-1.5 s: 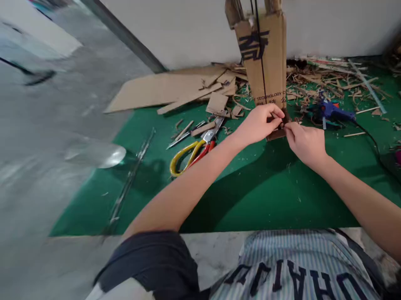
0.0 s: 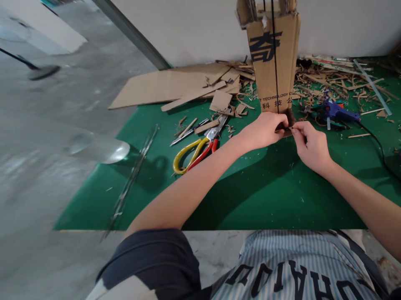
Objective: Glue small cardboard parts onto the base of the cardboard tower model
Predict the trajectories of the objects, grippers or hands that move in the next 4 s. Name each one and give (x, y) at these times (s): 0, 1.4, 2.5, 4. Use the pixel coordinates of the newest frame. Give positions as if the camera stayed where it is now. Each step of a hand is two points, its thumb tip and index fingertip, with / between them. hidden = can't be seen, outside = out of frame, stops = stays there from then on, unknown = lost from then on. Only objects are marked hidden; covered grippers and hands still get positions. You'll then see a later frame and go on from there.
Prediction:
right hand: (294, 131)/(291, 131) (291, 134)/(292, 141) (291, 134)/(294, 140) (297, 132)/(298, 130)

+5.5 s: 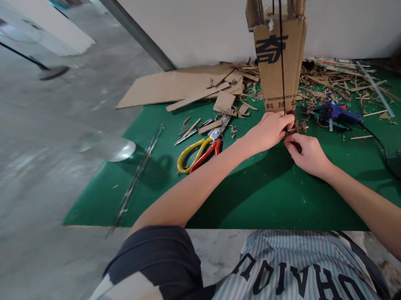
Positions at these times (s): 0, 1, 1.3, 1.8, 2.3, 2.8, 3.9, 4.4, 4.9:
small thin wooden stick: hidden (289, 132) (291, 128) (293, 128) (290, 129) (289, 122) hidden (288, 128) (292, 127)
left hand: (280, 131)/(287, 132) (287, 137)/(286, 137) (287, 129)/(285, 132) (281, 124)/(280, 128) (282, 132)/(281, 132) (279, 122)/(283, 126) (283, 129)/(282, 132) (281, 131)/(280, 131) (284, 129)/(286, 129)
right hand: (288, 145)/(285, 148) (291, 136)/(289, 137) (294, 132)/(295, 135) (299, 133)/(296, 125) (297, 133)/(293, 125) (293, 133)/(282, 128) (291, 129)/(285, 127) (292, 130)/(287, 129) (294, 134)/(295, 138)

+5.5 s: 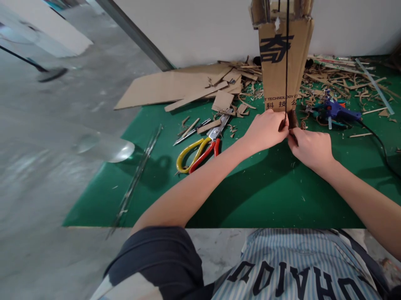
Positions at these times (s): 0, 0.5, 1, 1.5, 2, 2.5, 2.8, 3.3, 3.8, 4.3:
cardboard tower model with black string: (283, 67) (280, 66) (277, 67) (278, 68) (280, 68) (279, 67) (281, 68) (279, 68) (276, 68) (265, 67)
right hand: (292, 135)/(294, 140) (290, 132)/(295, 140) (282, 142)/(280, 140) (288, 138)/(293, 138) (291, 134)/(290, 133) (293, 138)/(295, 135) (292, 140)/(293, 131) (291, 138)/(292, 134) (294, 129)/(291, 133) (284, 130)/(291, 133)

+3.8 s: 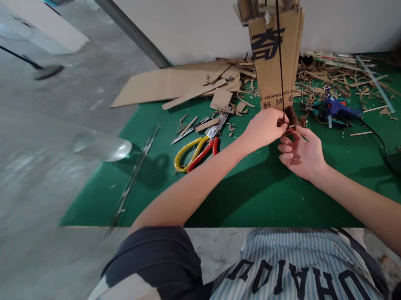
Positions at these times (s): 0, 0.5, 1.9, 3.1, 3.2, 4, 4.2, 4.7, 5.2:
cardboard tower model with black string: (276, 65) (264, 63) (272, 66) (271, 63) (275, 65) (272, 67) (272, 67) (278, 67) (279, 66)
right hand: (293, 127)/(291, 131) (284, 128)/(290, 131) (290, 125)/(290, 133) (290, 125)/(291, 134) (290, 127)/(291, 135) (291, 131)/(293, 135) (291, 131)/(293, 136) (289, 134)/(289, 136) (295, 122)/(291, 123)

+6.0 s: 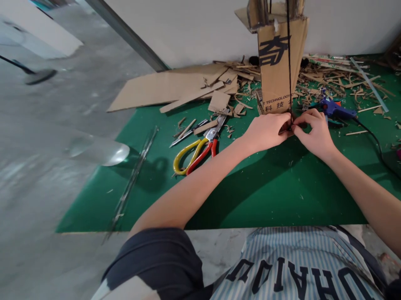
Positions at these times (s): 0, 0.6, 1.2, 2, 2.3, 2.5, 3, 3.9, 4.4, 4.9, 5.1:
left hand: (289, 132)/(287, 130) (285, 127)/(285, 133) (285, 131)/(289, 129) (284, 132)/(288, 134) (282, 130)/(285, 132) (287, 125)/(286, 130) (282, 120)/(282, 128) (287, 128)/(286, 130) (288, 128)/(289, 131) stops
right hand: (294, 126)/(292, 128) (291, 127)/(293, 126) (294, 134)/(293, 135) (293, 141)/(292, 144) (293, 138)/(292, 140) (292, 139)/(290, 142) (293, 139)/(292, 143) (301, 130)/(299, 133) (299, 131)/(297, 131) (296, 135)/(292, 127) (295, 132)/(290, 124)

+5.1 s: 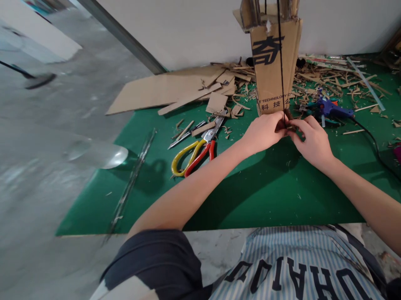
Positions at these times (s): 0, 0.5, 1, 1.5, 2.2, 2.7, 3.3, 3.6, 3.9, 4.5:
cardboard tower model with black string: (274, 68) (275, 69) (275, 68) (275, 68) (275, 69) (272, 68) (262, 63) stops
left hand: (286, 131)/(287, 127) (287, 132)/(287, 128) (283, 131)/(284, 130) (283, 132)/(286, 130) (281, 132)/(282, 131) (282, 131)/(281, 131) (281, 123)/(278, 126) (280, 122)/(277, 128) (280, 121)/(276, 131) (278, 122)/(275, 124)
right hand: (292, 132)/(288, 124) (294, 130)/(289, 131) (292, 131)/(289, 131) (291, 139)/(290, 141) (293, 131)/(290, 134) (292, 132)/(286, 134) (284, 118)/(283, 122) (282, 116)/(280, 119) (284, 117)/(280, 119) (286, 117)/(280, 116)

